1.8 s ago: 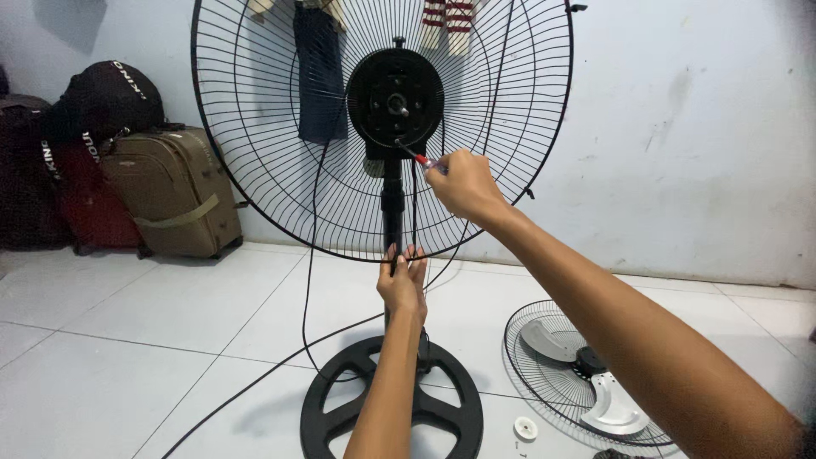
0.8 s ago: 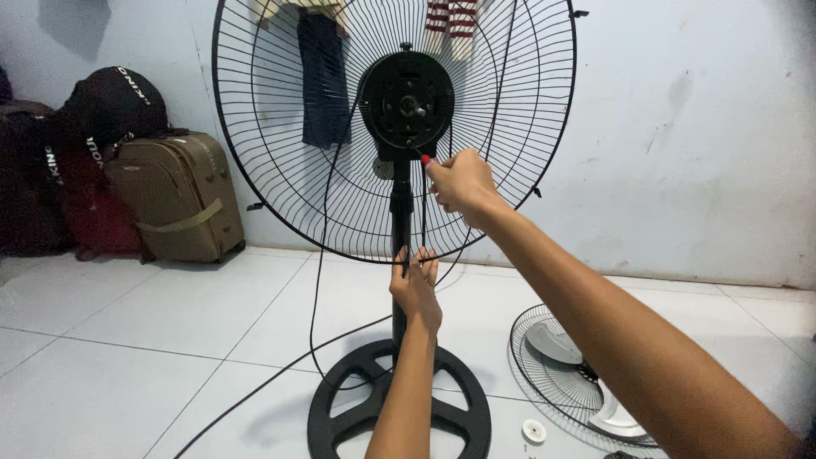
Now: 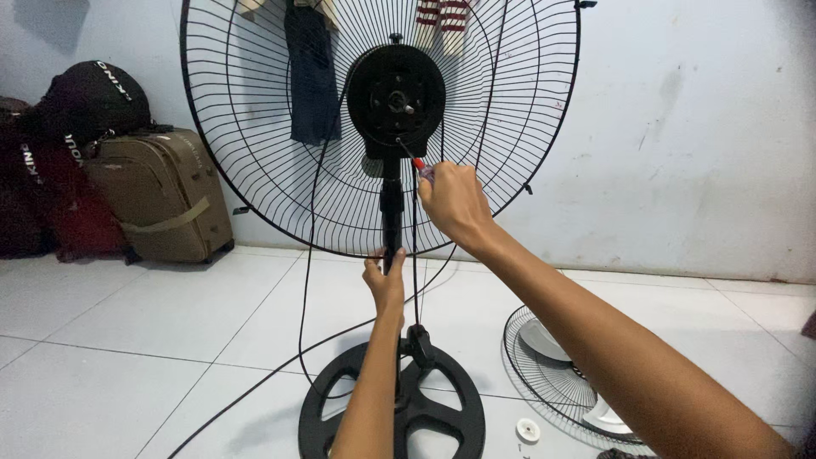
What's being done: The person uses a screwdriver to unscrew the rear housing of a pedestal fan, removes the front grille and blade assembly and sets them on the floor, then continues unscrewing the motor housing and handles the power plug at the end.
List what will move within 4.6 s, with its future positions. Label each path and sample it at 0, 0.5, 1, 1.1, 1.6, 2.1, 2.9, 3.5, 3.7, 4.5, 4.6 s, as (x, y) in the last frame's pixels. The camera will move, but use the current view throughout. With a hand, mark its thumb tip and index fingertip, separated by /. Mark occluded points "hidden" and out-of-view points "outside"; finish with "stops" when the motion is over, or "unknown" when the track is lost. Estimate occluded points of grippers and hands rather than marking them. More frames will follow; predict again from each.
left hand: (401, 251)/(389, 252) (401, 244)/(398, 247) (398, 240)/(396, 256) (398, 241)/(396, 256) (394, 243)/(394, 258) (393, 242)/(392, 259) (390, 244)/(389, 260) stops
right hand: (425, 181)/(432, 198) (426, 182)/(430, 190) (431, 180)/(438, 194) (434, 181)/(436, 195) (447, 174)/(451, 174) (426, 166)/(429, 185) (442, 178)/(433, 166) (423, 176)/(419, 189) (421, 175)/(417, 187) (419, 185)/(437, 197) (420, 178)/(434, 206)

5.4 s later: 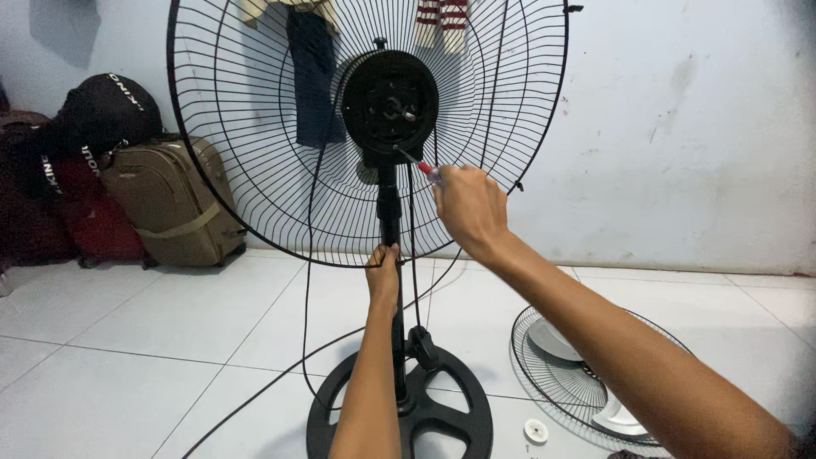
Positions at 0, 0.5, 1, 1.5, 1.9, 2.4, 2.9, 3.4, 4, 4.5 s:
red and clear-handled screwdriver: (428, 171) (425, 175) (424, 169) (425, 171) (422, 181) (428, 172) (425, 174) (417, 184) (424, 175) (419, 183)
right hand: (435, 187)/(443, 179) (429, 179)/(445, 207) (431, 175)/(437, 185) (431, 187)/(439, 167) (432, 177)/(417, 197) (438, 189)/(440, 170) (433, 193)/(448, 206) (427, 180)/(408, 202) (436, 193)/(442, 180) (419, 180)/(420, 203)

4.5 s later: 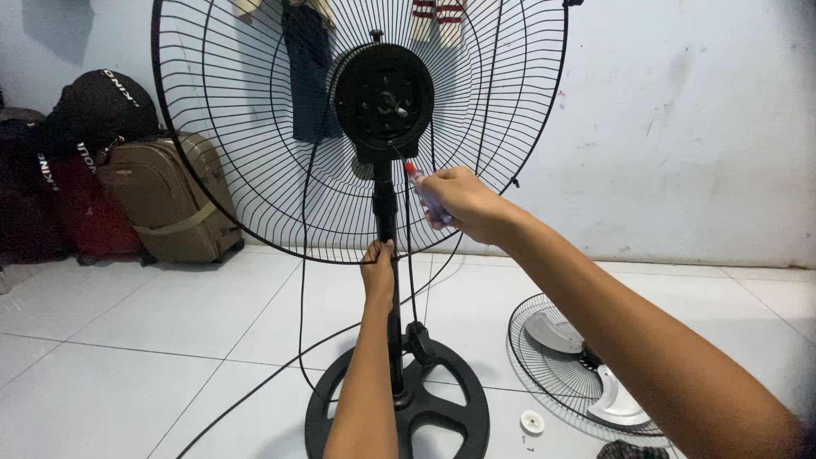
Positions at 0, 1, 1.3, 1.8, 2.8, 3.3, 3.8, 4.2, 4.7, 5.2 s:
right hand: (415, 174)/(417, 197) (426, 181)/(428, 195) (422, 177)/(415, 193) (435, 181)/(432, 166) (428, 187)/(433, 188) (418, 182)/(416, 210) (421, 187)/(431, 183) (418, 189)/(434, 179) (422, 172)/(431, 186) (424, 186)/(437, 178)

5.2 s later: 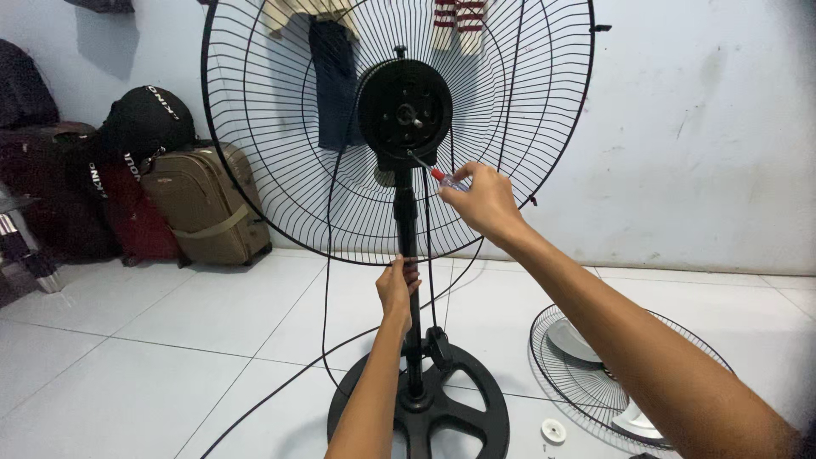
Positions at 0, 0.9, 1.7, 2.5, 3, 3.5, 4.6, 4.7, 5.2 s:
left hand: (398, 254)/(415, 261) (400, 189)/(428, 196) (397, 153)/(414, 161) (400, 159)/(409, 166) (403, 155)/(414, 162) (404, 152)/(415, 163) (401, 155)/(411, 164) stops
right hand: (444, 192)/(457, 184) (448, 191)/(452, 175) (447, 184)/(455, 188) (435, 185)/(433, 198) (457, 194)/(454, 181) (458, 197)/(454, 178) (443, 200)/(447, 185) (444, 201)/(447, 189) (452, 209)/(455, 191)

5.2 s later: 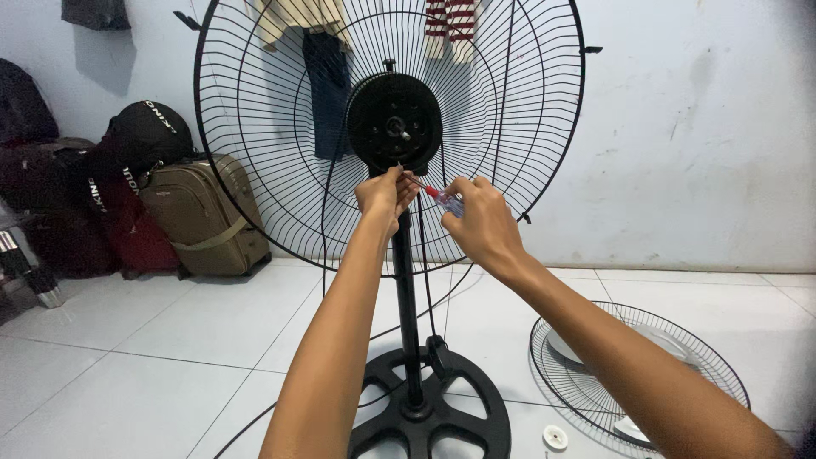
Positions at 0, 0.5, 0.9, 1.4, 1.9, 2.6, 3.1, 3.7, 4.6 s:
red and clear-handled screwdriver: (436, 195) (442, 199) (443, 186) (441, 195) (446, 207) (448, 218) (448, 220) (434, 204) (406, 178)
black wire rear fan grille: (393, 122) (393, 123) (392, 137) (389, 140) (389, 145) (400, 147) stops
left hand: (398, 167)/(408, 174) (399, 169)/(407, 179) (395, 159)/(400, 161) (393, 167)/(399, 168) (392, 172)/(399, 173) (379, 196)/(390, 200) (387, 201)/(392, 207) (390, 197)/(394, 198) (398, 192)/(407, 200)
right hand: (448, 216)/(451, 197) (453, 219)/(462, 203) (457, 206)/(459, 196) (451, 212)/(455, 200) (455, 226)/(457, 214) (457, 235)/(456, 225) (455, 237)/(456, 227) (436, 225)/(447, 218) (411, 202)/(412, 188)

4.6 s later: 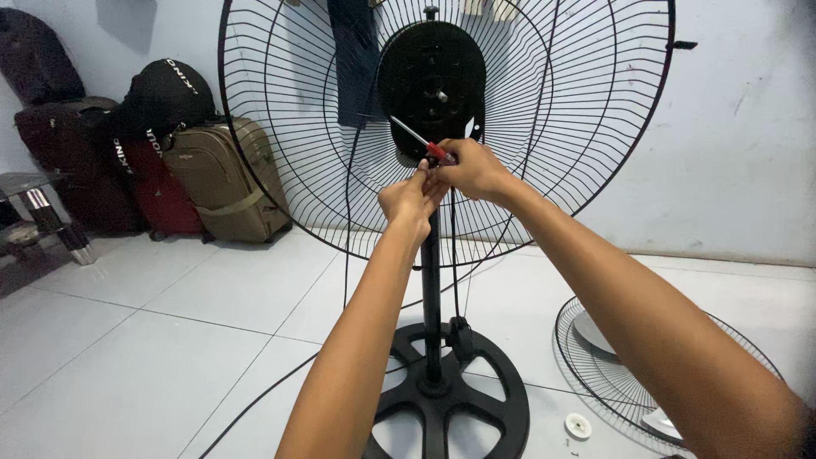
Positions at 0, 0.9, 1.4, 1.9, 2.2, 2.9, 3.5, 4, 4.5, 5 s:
red and clear-handled screwdriver: (433, 149) (454, 170) (487, 266) (541, 398) outside outside outside outside outside outside
left hand: (424, 163)/(434, 172) (439, 185)/(432, 187) (465, 266)/(468, 259) (505, 398)/(507, 396) outside outside outside outside outside outside
right hand: (437, 175)/(439, 160) (451, 188)/(450, 168) (474, 279)/(477, 268) (528, 405)/(521, 404) outside outside outside outside outside outside

